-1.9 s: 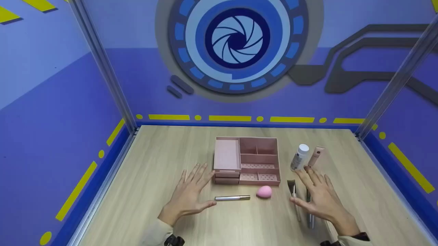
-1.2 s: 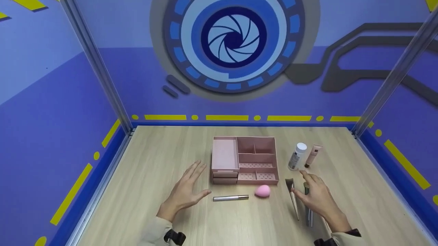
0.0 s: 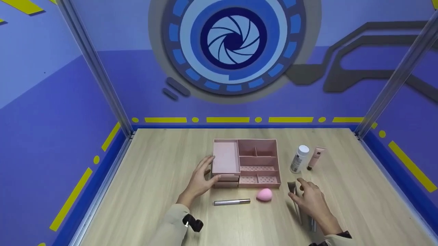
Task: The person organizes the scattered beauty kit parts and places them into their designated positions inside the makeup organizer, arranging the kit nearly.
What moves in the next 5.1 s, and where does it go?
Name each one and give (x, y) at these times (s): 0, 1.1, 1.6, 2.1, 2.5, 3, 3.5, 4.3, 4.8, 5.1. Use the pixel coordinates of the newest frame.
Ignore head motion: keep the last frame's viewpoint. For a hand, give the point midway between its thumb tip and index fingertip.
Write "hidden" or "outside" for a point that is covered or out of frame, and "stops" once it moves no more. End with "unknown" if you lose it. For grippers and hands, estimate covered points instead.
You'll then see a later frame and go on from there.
cream-handled wide makeup brush: (296, 202) (296, 201) (296, 200) (297, 193) (293, 187) (283, 175) (275, 166) (258, 159) (251, 156) (246, 156)
right hand: (295, 187) (294, 194) (298, 195) (295, 188) (290, 181) (283, 170) (273, 161) (258, 153) (250, 149) (246, 149)

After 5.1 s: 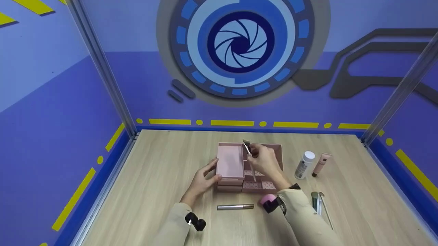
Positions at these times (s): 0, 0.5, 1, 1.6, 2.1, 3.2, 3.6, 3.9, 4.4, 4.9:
cream-handled wide makeup brush: (251, 161) (243, 159) (237, 158) (231, 156) (227, 157) (221, 161) stops
right hand: (251, 153) (243, 153) (237, 151) (233, 149) (230, 149) (225, 151) (227, 152) (229, 152) (235, 153) (239, 154)

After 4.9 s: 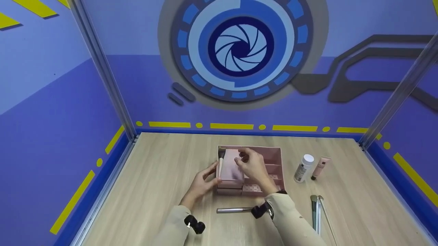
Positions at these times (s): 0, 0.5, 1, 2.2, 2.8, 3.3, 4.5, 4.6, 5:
right hand: (239, 157) (246, 160) (252, 160) (273, 164) (285, 169) (292, 173) (307, 180) (308, 180) (311, 183)

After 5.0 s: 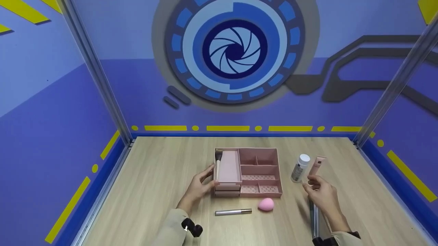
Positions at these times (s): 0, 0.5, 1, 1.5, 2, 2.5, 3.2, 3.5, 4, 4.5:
right hand: (307, 182) (312, 183) (317, 185) (322, 188) (324, 192) (322, 195) (321, 197) (316, 197) (307, 202) (310, 204)

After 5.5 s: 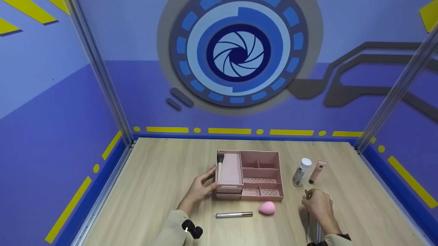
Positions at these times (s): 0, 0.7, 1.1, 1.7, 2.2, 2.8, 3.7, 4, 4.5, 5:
green-handled makeup brush: (309, 213) (290, 193) (278, 181) (265, 171) (253, 167) (241, 165) (228, 167) (225, 166) (232, 169) (232, 170)
right hand: (307, 200) (290, 179) (279, 166) (265, 157) (254, 154) (242, 152) (230, 155) (228, 154) (230, 156) (232, 156)

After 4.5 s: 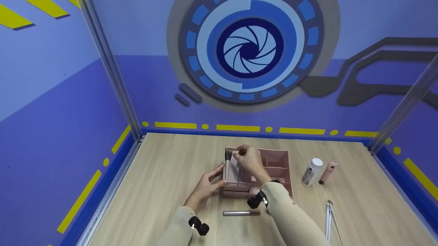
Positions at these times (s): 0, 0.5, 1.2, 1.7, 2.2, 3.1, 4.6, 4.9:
right hand: (238, 154) (240, 154) (249, 153) (261, 156) (270, 161) (290, 170) (314, 181) (319, 183)

